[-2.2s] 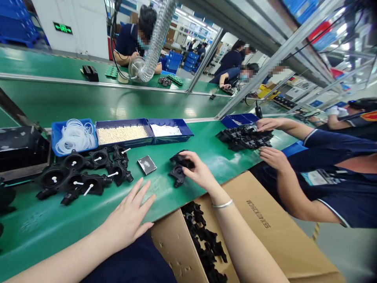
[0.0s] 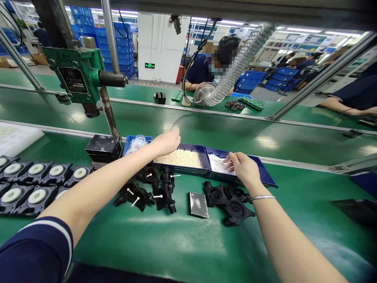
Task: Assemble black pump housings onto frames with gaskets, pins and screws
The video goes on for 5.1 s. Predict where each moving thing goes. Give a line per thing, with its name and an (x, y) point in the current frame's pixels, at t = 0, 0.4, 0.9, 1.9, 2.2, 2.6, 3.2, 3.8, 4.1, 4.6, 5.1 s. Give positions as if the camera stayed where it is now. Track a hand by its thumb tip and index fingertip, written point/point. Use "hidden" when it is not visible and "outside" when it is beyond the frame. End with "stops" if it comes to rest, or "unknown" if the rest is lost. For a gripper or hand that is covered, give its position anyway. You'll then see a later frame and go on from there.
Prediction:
black pump housing: (216, 195) (216, 195) (216, 195) (216, 195) (216, 195) (216, 195) (218, 192) (223, 204) (178, 235) (171, 226) (168, 226)
white plastic pin: (227, 163) (255, 159) (186, 224) (177, 234) (177, 237) (177, 232) (220, 189) (235, 206) (199, 242) (177, 233) (175, 231)
left hand: (178, 138)/(178, 141) (177, 210)/(180, 218) (177, 230)/(178, 224) (175, 234)/(178, 240) (173, 236)/(182, 240) (172, 229)/(179, 236) (174, 241)/(184, 228) (179, 252)/(187, 221) (183, 251)/(189, 218) (173, 242)/(172, 217) (169, 239)/(177, 215)
right hand: (228, 152)/(227, 160) (245, 159)/(247, 157) (189, 225)/(188, 221) (186, 241)/(184, 238) (186, 244)/(185, 243) (182, 237)/(180, 238) (224, 195)/(220, 196) (234, 217)/(229, 218) (204, 253)/(201, 258) (184, 247)/(178, 241) (186, 250)/(177, 236)

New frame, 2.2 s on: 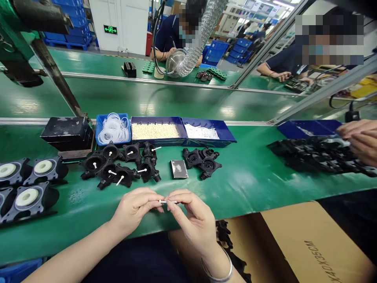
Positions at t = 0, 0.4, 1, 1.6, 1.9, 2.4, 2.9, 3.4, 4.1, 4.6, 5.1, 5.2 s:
black pump housing: (193, 158) (193, 158) (193, 156) (198, 164) (164, 200) (157, 195) (154, 196) (158, 197) (189, 184) (198, 161) (181, 167) (195, 152)
white plastic pin: (164, 202) (164, 198) (196, 153) (209, 164) (183, 202) (164, 201) (162, 199) (165, 197) (179, 177) (187, 165) (184, 158) (183, 157)
left hand: (160, 202)/(168, 203) (158, 197)/(164, 201) (161, 206)/(168, 193) (167, 213)/(170, 186) (169, 211)/(172, 183) (160, 207)/(157, 187) (156, 206)/(160, 184) (158, 204)/(166, 185) (187, 183)/(185, 169) (182, 189)/(175, 161) (179, 190)/(171, 161) (182, 193)/(178, 166)
right hand: (171, 205)/(170, 204) (167, 200)/(166, 201) (198, 157)/(195, 159) (207, 171)/(203, 174) (186, 205)/(184, 210) (170, 208)/(164, 205) (172, 209)/(163, 201) (170, 205)/(163, 198) (205, 185)/(190, 169) (197, 165)/(197, 151) (184, 166)/(180, 154) (186, 154)/(187, 142)

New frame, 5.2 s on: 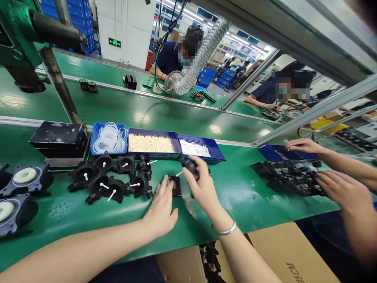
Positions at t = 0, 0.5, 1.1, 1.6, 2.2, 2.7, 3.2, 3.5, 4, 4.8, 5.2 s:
black pump housing: (190, 169) (153, 170) stops
white plastic pin: (179, 174) (157, 172) (159, 170) stops
white plastic pin: hidden hidden hidden hidden (201, 159) (168, 208) (161, 216) (162, 219) (164, 226) (213, 183) (208, 203)
left hand: (175, 210)/(173, 181) (173, 210)/(176, 185) (177, 156)/(180, 147) (152, 140)/(150, 141) (177, 197)/(173, 200) (158, 209)/(155, 213) (158, 209)/(153, 215) (161, 214)/(156, 217) (165, 225)/(161, 231) (173, 240)/(177, 223) (183, 223)/(179, 199)
right hand: (182, 171)/(183, 158) (155, 163)/(152, 166) (184, 142)/(186, 140) (189, 133)/(189, 135) (209, 160)/(204, 164) (175, 209)/(175, 219) (168, 223)/(166, 226) (169, 225)/(167, 232) (168, 229)/(165, 235) (214, 188)/(211, 186) (205, 211)/(202, 210)

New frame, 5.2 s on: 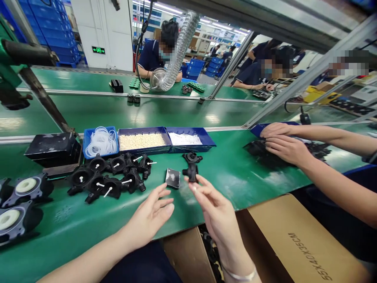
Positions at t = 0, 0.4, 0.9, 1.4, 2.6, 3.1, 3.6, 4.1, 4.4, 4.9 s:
black pump housing: (191, 171) (152, 198) (151, 199) (149, 190) (179, 186) (188, 184) (184, 163) (181, 181) (179, 185) (170, 195)
white plastic pin: (195, 186) (174, 207) (156, 200) (155, 198) (186, 186) (194, 184) (176, 169) hidden hidden hidden
left hand: (172, 206)/(170, 187) (146, 183)/(157, 180) (146, 185)/(157, 181) (151, 188)/(160, 179) (179, 176)/(182, 169) (176, 177)/(175, 164) (172, 199)/(165, 174) (167, 191)/(166, 170) (162, 189)/(167, 168) (161, 188)/(161, 166)
right hand: (193, 193)/(191, 193) (175, 212)/(170, 214) (162, 204)/(156, 206) (163, 203)/(157, 205) (191, 174)/(174, 167) (203, 174)/(192, 166) (180, 172)/(174, 161) (191, 172)/(184, 171) (189, 174)/(185, 175) (173, 168)/(170, 168)

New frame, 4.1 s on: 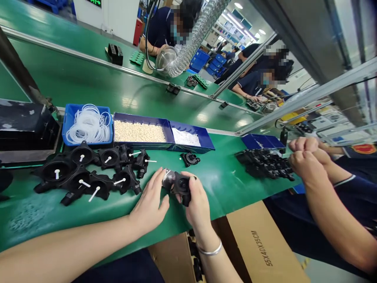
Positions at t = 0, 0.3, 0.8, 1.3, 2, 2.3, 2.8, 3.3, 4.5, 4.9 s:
black pump housing: (182, 187) (179, 191) (168, 201) (171, 199) (172, 204) (168, 209) (168, 209) (168, 209) (168, 203) (164, 201)
white plastic pin: hidden hidden hidden (155, 160) (179, 158) (181, 166) (167, 177) (166, 182) (188, 192) (188, 194)
left hand: (164, 195)/(165, 171) (157, 191)/(165, 169) (157, 190)/(160, 165) (163, 226)/(182, 208) (168, 215)/(179, 193) (175, 180)/(177, 168) (167, 181)/(166, 185) (160, 178)/(156, 178) (168, 216)/(173, 188) (171, 221)/(167, 185)
right hand: (194, 178)/(184, 174) (191, 180)/(185, 179) (175, 171)/(171, 170) (162, 160)/(162, 162) (181, 159)/(180, 163) (181, 169)/(175, 171) (170, 184)/(164, 186) (171, 189)/(166, 193) (193, 196)/(187, 201) (190, 200)/(183, 205)

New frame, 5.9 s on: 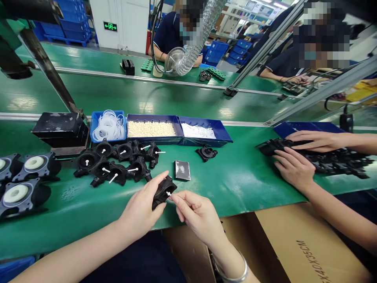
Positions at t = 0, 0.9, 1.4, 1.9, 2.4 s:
black pump housing: (163, 192) (169, 196) (171, 177) (170, 181) (176, 177)
white plastic pin: (169, 194) (170, 188) (170, 185) (172, 187) (175, 183)
left hand: (161, 202)/(167, 174) (157, 196)/(171, 171) (160, 189)/(174, 168) (159, 191)/(175, 170) (168, 191)/(179, 168)
right hand: (174, 196)/(175, 210) (173, 191)/(168, 195) (174, 192)/(168, 190) (176, 191)/(170, 193) (180, 189)/(175, 191)

